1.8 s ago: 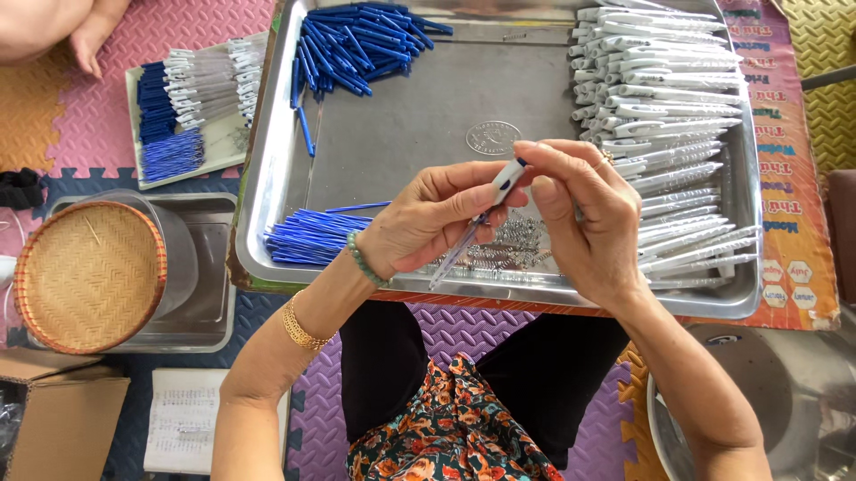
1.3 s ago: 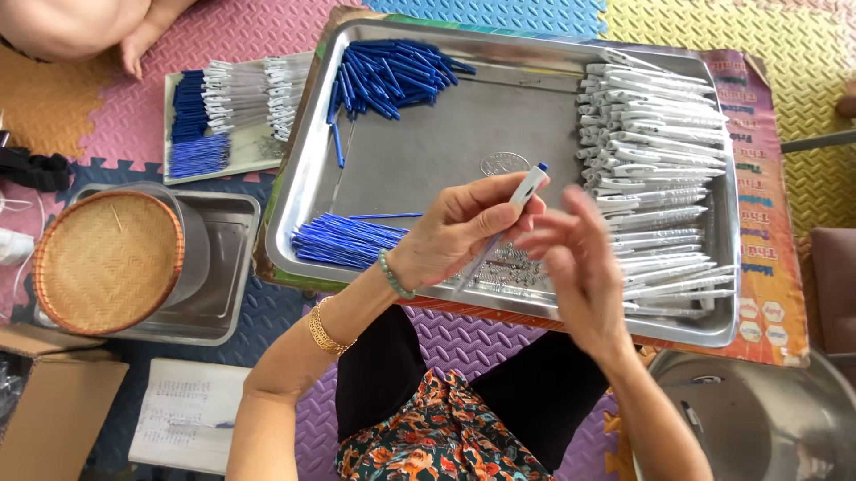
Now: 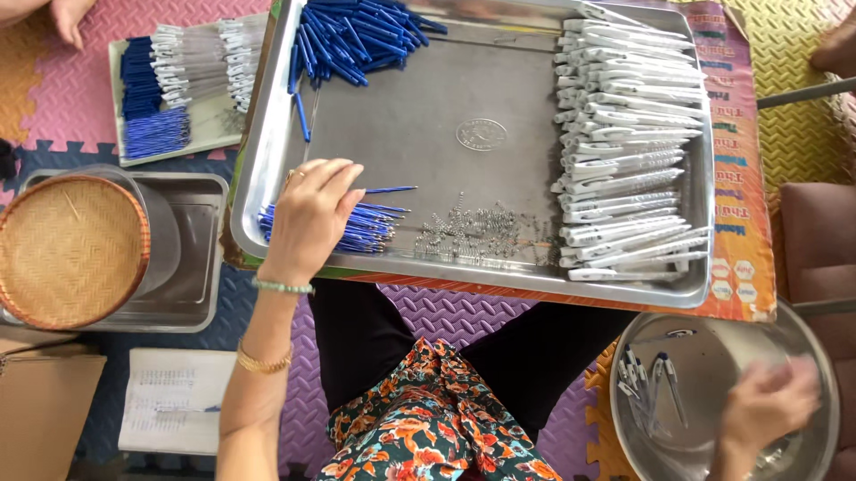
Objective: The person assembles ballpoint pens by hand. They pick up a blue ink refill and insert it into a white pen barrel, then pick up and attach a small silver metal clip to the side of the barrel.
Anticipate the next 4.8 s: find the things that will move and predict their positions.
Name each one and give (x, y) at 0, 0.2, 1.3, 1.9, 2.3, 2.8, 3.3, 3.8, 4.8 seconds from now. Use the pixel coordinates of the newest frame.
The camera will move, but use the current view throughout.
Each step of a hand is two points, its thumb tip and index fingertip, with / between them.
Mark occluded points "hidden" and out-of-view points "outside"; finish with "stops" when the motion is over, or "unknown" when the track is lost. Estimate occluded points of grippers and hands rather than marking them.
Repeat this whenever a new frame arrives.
blue ink refill: (377, 191) (377, 191) (355, 177) (363, 175) (366, 170) (375, 170) (444, 155) (494, 109) (466, 64)
small metal spring: hidden hidden hidden (443, 189) (450, 188) (447, 197) (466, 199) (477, 195) (484, 175)
left hand: (360, 190)/(359, 167) (360, 200)/(359, 178) (372, 193)/(357, 190) (374, 180)/(375, 177) (371, 173)/(382, 170) (384, 167)/(391, 176) (459, 211)/(470, 132) (471, 184)/(478, 166) (469, 145)/(470, 125)
right hand: (771, 364)/(798, 359) (746, 205)/(744, 207) (453, 192)/(444, 186) (455, 194)/(444, 186) (464, 196)/(453, 188) (460, 206)/(450, 195) (466, 212)/(465, 199) (577, 230)/(574, 199) (521, 211)/(524, 196)

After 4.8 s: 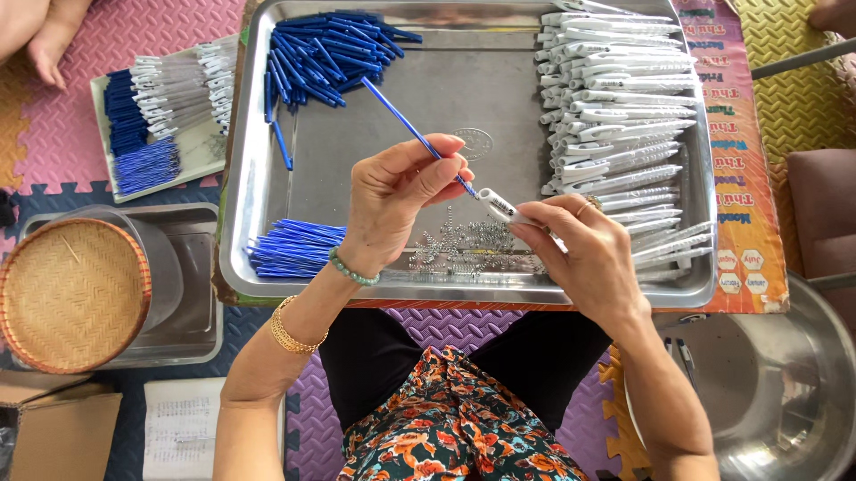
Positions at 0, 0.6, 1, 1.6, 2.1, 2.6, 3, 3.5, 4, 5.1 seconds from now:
blue ink refill: (419, 138) (440, 139) hidden hidden hidden hidden hidden hidden hidden hidden
white pen barrel: (524, 220) (498, 223) (378, 160) (308, 174) (367, 181) (412, 208) (422, 215) (430, 219) (430, 216) (812, 315)
blue pen plunger: hidden hidden hidden hidden (444, 80) (450, 130) (459, 139) (456, 146) (444, 151) hidden
left hand: (454, 166)/(454, 144) (475, 179)/(476, 152) (373, 148)/(368, 112) (279, 149)/(283, 112) (352, 163)/(356, 132) (412, 187)/(425, 150) (421, 198)/(439, 162) (426, 197)/(447, 168) (422, 187)/(442, 160) (531, 348)/(547, 314)
right hand: (517, 226)/(518, 211) (477, 222)/(482, 210) (420, 201)/(423, 165) (376, 93)/(378, 80) (434, 96)/(445, 52) (445, 122)/(458, 108) (454, 132)/(467, 110) (440, 147)/(447, 131) (451, 146)/(445, 138) (779, 309)/(813, 306)

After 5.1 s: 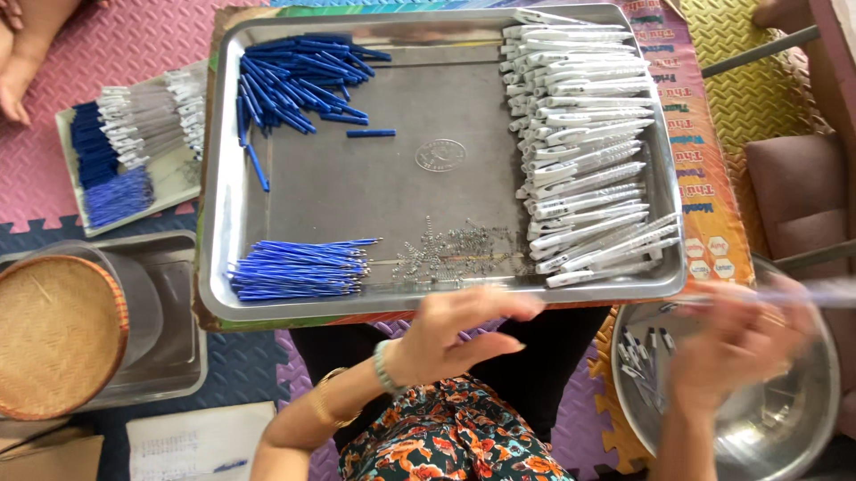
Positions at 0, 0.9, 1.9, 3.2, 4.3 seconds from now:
white pen barrel: (776, 294) (658, 361) hidden hidden hidden
blue ink refill: hidden hidden (332, 227) (332, 215) (306, 194)
small metal spring: hidden hidden (407, 225) (378, 226) (370, 210)
left hand: (515, 347)/(528, 313) (332, 247)/(330, 235) (355, 232)/(353, 232) (362, 218)/(379, 196) (317, 187)/(331, 169)
right hand: (745, 290)/(775, 286) (757, 283)/(792, 275) (412, 227)/(412, 222) (378, 235)/(384, 225) (562, 179)/(561, 151)

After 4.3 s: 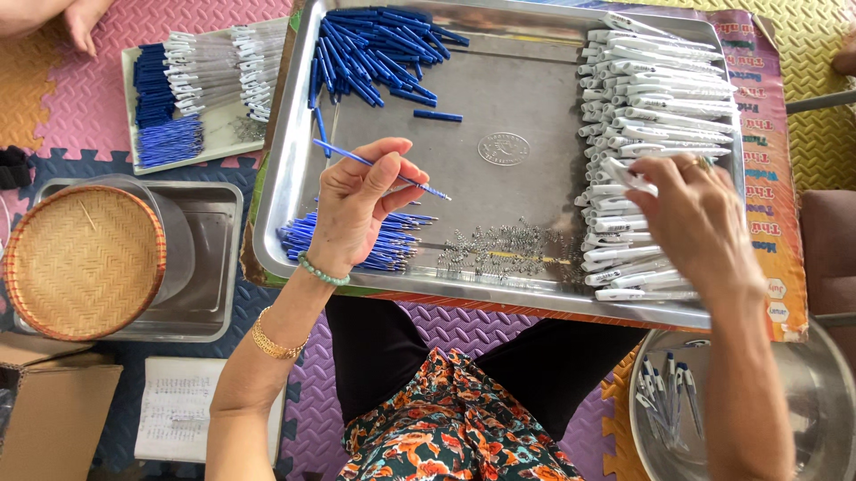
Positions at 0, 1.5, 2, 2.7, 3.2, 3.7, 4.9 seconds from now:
white pen barrel: (639, 183) (408, 198) (434, 211) (450, 226) (454, 225) (457, 228) (474, 223)
blue pen plunger: (437, 116) (436, 119) (538, 128) (518, 160) (516, 161) (507, 175) (512, 166)
left hand: (394, 164)/(408, 147) (401, 167)/(417, 139) (431, 179)/(455, 170) (462, 206)/(483, 191) (462, 203)/(484, 190) (465, 209)/(487, 197) (482, 203)/(505, 190)
right hand: (633, 195)/(638, 166) (450, 123)/(455, 119) (502, 153)/(510, 138) (490, 201)/(486, 175) (507, 156)/(500, 144) (492, 181)/(482, 166) (548, 204)/(551, 139)

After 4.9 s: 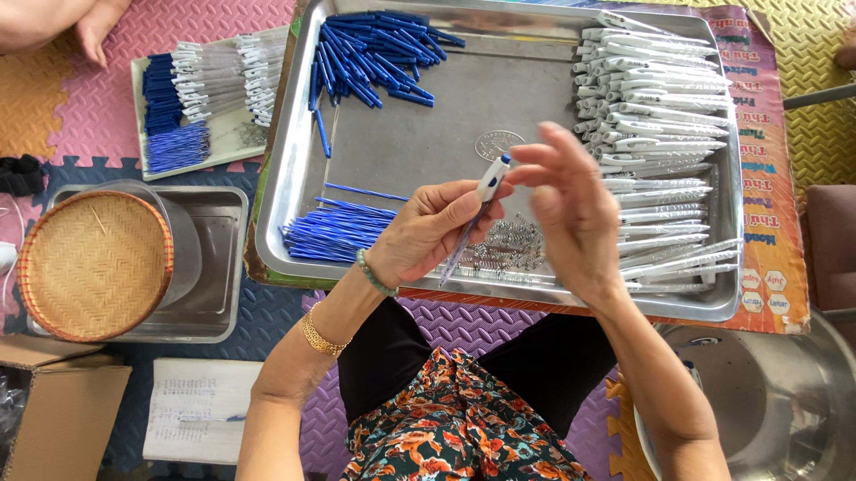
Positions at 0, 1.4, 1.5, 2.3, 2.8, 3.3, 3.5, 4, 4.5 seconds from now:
white pen barrel: (473, 220) (712, 397) (712, 397) hidden hidden hidden hidden hidden hidden
blue ink refill: (368, 192) (368, 192) (368, 192) (382, 192) (409, 188) (460, 207) (471, 217) (474, 204) (478, 186)
small metal spring: hidden hidden hidden hidden hidden (502, 210) (492, 221) (519, 215) (517, 213)
left hand: (478, 197)/(501, 185) (484, 254)/(490, 237) (481, 250)/(488, 235) (378, 191)/(371, 190) (407, 191)/(405, 191) (441, 204)/(451, 203) (451, 213)/(461, 213) (460, 196)/(460, 202) (497, 204)/(463, 108)
right hand: (539, 194)/(541, 130) (812, 362)/outside (808, 312)/(808, 302) (530, 214)/(526, 214) (528, 210)/(528, 209) (510, 218)/(507, 210) (499, 224)/(496, 216) (524, 222)/(523, 217) (519, 225)/(519, 212)

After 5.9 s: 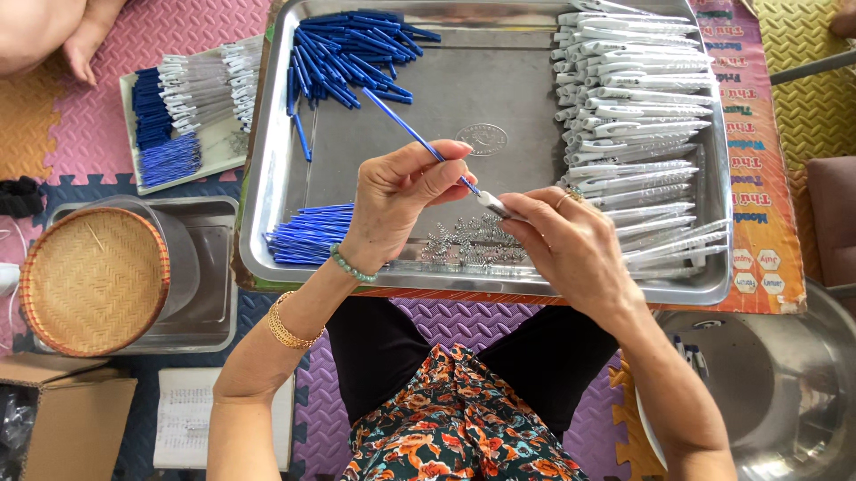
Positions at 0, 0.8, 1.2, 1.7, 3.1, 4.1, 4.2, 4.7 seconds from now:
white pen barrel: (511, 214) (422, 160) (343, 148) (337, 158) (424, 195) (417, 208) stops
blue pen plunger: hidden hidden hidden (421, 95) (471, 116) (452, 134) stops
left hand: (459, 167)/(461, 147) (442, 185)/(424, 127) (356, 149)/(342, 98) (339, 138)/(347, 103) (430, 194)/(451, 151) (419, 196)/(449, 161) (417, 198)/(448, 163) (415, 197)/(444, 157)
right hand: (503, 220)/(499, 200) (413, 166)/(424, 144) (408, 100)/(406, 84) (435, 109)/(434, 99) (460, 140)/(481, 85) (448, 134)/(446, 118) (446, 135)/(438, 118) (451, 127)/(438, 108)

